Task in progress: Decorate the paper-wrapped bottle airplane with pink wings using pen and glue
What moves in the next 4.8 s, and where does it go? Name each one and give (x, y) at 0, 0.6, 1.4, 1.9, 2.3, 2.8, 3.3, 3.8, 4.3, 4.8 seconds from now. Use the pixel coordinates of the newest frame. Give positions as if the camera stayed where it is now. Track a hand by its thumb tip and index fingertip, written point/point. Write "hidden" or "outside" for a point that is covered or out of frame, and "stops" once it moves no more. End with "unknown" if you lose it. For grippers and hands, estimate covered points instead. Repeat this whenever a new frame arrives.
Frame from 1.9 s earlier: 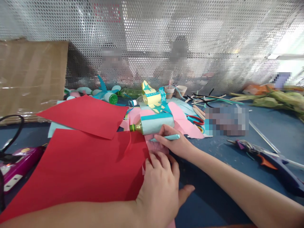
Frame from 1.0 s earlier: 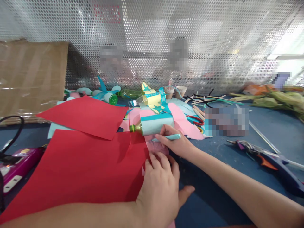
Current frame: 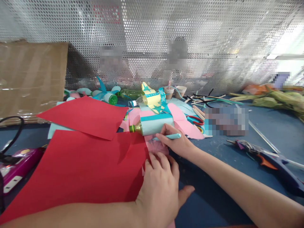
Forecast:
light blue pen: (168, 137) (167, 139) (168, 139) (168, 139) (168, 138) (168, 139) (180, 133) (171, 139) stops
right hand: (157, 135)/(163, 138) (157, 137)/(164, 139) (157, 139)/(164, 140) (158, 137)/(164, 139) (157, 137)/(164, 139) (159, 138)/(165, 139) (165, 129)/(169, 133) (159, 138)/(169, 140) stops

